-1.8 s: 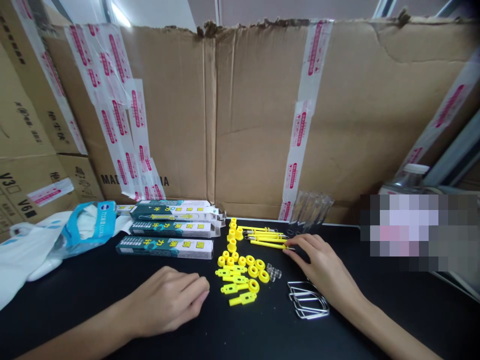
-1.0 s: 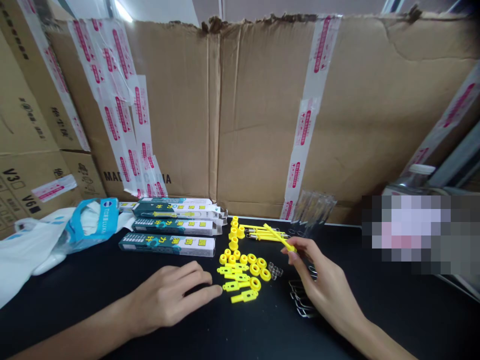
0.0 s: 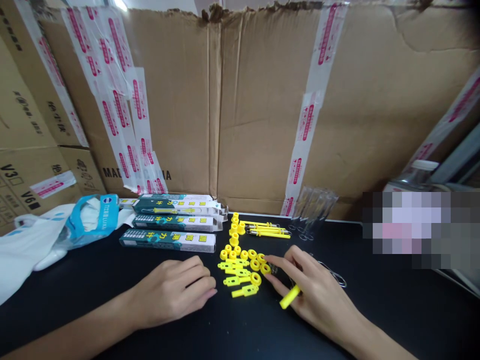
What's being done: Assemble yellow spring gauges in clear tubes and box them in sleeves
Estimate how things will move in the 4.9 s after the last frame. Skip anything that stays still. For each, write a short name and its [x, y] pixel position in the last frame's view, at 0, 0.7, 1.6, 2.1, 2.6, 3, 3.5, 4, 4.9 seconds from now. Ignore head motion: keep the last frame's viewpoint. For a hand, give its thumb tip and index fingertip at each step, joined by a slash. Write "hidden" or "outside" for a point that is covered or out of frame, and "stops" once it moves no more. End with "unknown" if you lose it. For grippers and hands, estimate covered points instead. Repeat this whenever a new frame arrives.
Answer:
yellow gauge rod with metal spring: [294, 293] [298, 350] [252, 296] [255, 297] [245, 299] [240, 287] [240, 298] [240, 288] [229, 282]
yellow plastic ring cap: [265, 269] [251, 308] [228, 283] [228, 289] [234, 295] [232, 286] [234, 296] [240, 287] [234, 280]
left hand: [211, 287]/[214, 288] [264, 329]/[266, 287] [242, 294]/[238, 282] [243, 303]/[239, 290] [249, 310]/[248, 289] [240, 300]/[238, 282] [241, 313]/[239, 293] [240, 293]/[243, 267] [237, 279]/[233, 296]
right hand: [272, 273]/[266, 262] [264, 315]/[251, 298] [261, 305]/[252, 300] [268, 317]/[251, 291] [263, 313]/[254, 304] [268, 298]/[256, 279] [266, 309]/[265, 329] [265, 299]/[255, 289] [268, 290]/[264, 268]

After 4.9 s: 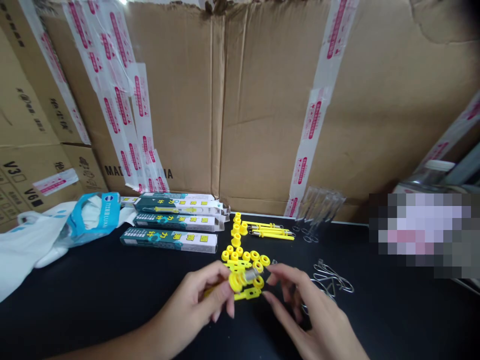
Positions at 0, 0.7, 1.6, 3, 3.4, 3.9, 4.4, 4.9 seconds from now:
yellow gauge rod with metal spring: [231, 285] [213, 265] [222, 263] [222, 261] [224, 265] [229, 276] stops
yellow plastic ring cap: [235, 282] [220, 246] [226, 254] [226, 254] [228, 257] [236, 266] [238, 267] [233, 259]
metal wire hook: hidden hidden hidden [317, 267] [309, 278] [302, 280] [293, 282] [263, 278]
left hand: [239, 282]/[235, 299] [224, 253]/[223, 263] [225, 261]/[225, 267] [226, 259]/[225, 271] [231, 265]/[228, 277] [236, 274]/[234, 281] [240, 281]/[238, 286] [245, 281]/[237, 282]
right hand: [271, 294]/[268, 271] [312, 275]/[308, 282] [319, 266]/[314, 272] [311, 253]/[330, 257] [295, 268]/[312, 277] [285, 272]/[306, 274] [298, 278]/[289, 294] [260, 278]/[253, 275]

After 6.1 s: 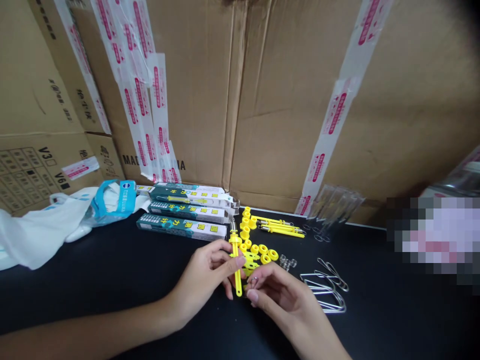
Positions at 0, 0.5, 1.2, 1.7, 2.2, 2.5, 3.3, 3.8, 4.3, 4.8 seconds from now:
yellow gauge rod with metal spring: [236, 263] [240, 268] [240, 268] [235, 264] [234, 260] [236, 261] [230, 264] [239, 264] [243, 283] [249, 284]
yellow plastic ring cap: [235, 241] [240, 245] [240, 245] [235, 240] [233, 238] [231, 237] [214, 250] [220, 268] [227, 287] hidden
metal wire hook: [251, 282] [252, 287] [252, 290] [256, 297] [242, 288] [241, 287] [251, 287] [268, 268] [263, 270] [253, 277]
left hand: [251, 257]/[237, 260] [255, 268]/[242, 268] [253, 265]/[242, 267] [247, 256]/[239, 263] [244, 252]/[238, 259] [245, 254]/[237, 261] [251, 262]/[230, 268] [249, 261]/[251, 265] [256, 286]/[254, 270] [250, 286]/[248, 305]
right hand: [247, 290]/[252, 289] [247, 292]/[252, 290] [246, 295]/[249, 298] [251, 294]/[260, 299] [249, 290]/[245, 299] [249, 288]/[245, 291] [259, 296]/[249, 290] [275, 278]/[265, 255] [276, 285]/[261, 272] [270, 296]/[253, 274]

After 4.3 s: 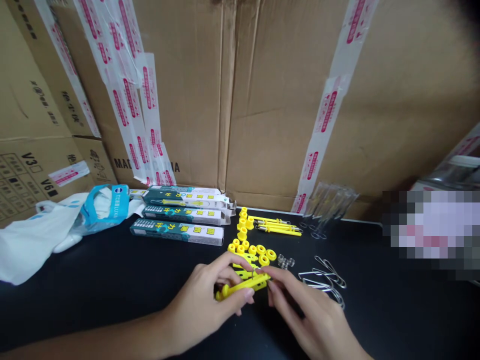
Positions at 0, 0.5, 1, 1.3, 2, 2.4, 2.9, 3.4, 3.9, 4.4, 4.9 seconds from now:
yellow gauge rod with metal spring: [241, 287] [248, 288] [248, 283] [249, 287] [245, 289] [246, 289] [244, 295] [240, 292] [246, 307] [230, 298] [231, 313]
metal wire hook: [261, 273] [252, 281] [253, 281] [253, 283] [246, 284] [245, 285] [241, 288] [247, 291] [265, 304] [253, 287] [254, 316]
left hand: [254, 290]/[252, 273] [248, 290]/[248, 309] [250, 282]/[245, 317] [247, 288]/[238, 321] [238, 301]/[235, 316] [234, 304]/[233, 319] [227, 322]/[233, 325] [230, 296]/[228, 318] [250, 305]/[239, 324] [243, 293]/[236, 314] [248, 313]/[248, 334]
right hand: [275, 288]/[260, 274] [269, 300]/[251, 277] [266, 290]/[265, 306] [268, 294]/[265, 312] [265, 292]/[264, 312] [262, 296]/[263, 317] [260, 301]/[261, 320] [260, 305]/[259, 316] [245, 329]/[240, 275] [261, 303]/[253, 274] [255, 317]/[265, 303]

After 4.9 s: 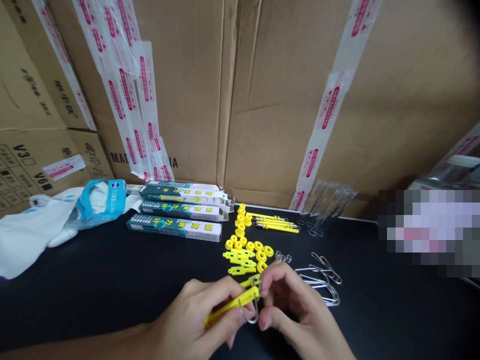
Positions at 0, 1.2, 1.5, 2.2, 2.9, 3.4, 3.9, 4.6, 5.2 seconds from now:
yellow gauge rod with metal spring: [227, 308] [225, 303] [225, 299] [227, 264] [223, 272] [217, 286] [233, 287] [217, 272] [225, 293]
yellow plastic ring cap: hidden hidden hidden [211, 265] [215, 240] [223, 256] [237, 282] [220, 268] [227, 292]
metal wire hook: [250, 311] [255, 313] [258, 308] [267, 266] [239, 314] [207, 320] [208, 335] hidden hidden
left hand: [244, 308]/[244, 329] [251, 318]/[250, 324] [251, 315]/[249, 318] [240, 263]/[227, 254] [226, 238]/[225, 249] [240, 254]/[237, 252] [248, 287]/[250, 271] [227, 271]/[237, 260] [240, 294]/[242, 285]
right hand: [251, 311]/[262, 298] [258, 311]/[241, 275] [255, 311]/[239, 282] [272, 268]/[257, 260] [251, 317]/[231, 306] unknown

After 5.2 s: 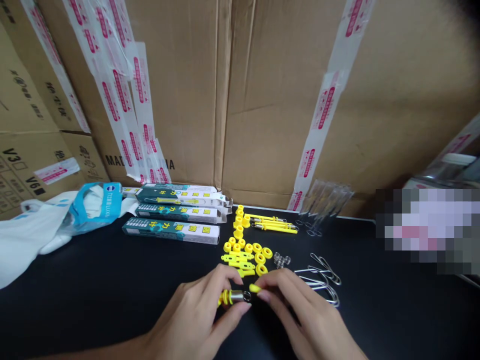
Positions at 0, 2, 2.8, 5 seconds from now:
yellow gauge rod with metal spring: [223, 298] [211, 289] [224, 294] [203, 302]
flat yellow slotted plastic piece: [257, 290] [268, 292] [263, 282] hidden
left hand: [239, 298]/[241, 290] [231, 293]/[236, 297] [236, 295]/[245, 296] [228, 293]/[236, 298]
right hand: [266, 291]/[257, 296] [266, 288]/[277, 303] [277, 269]/[275, 285] unknown

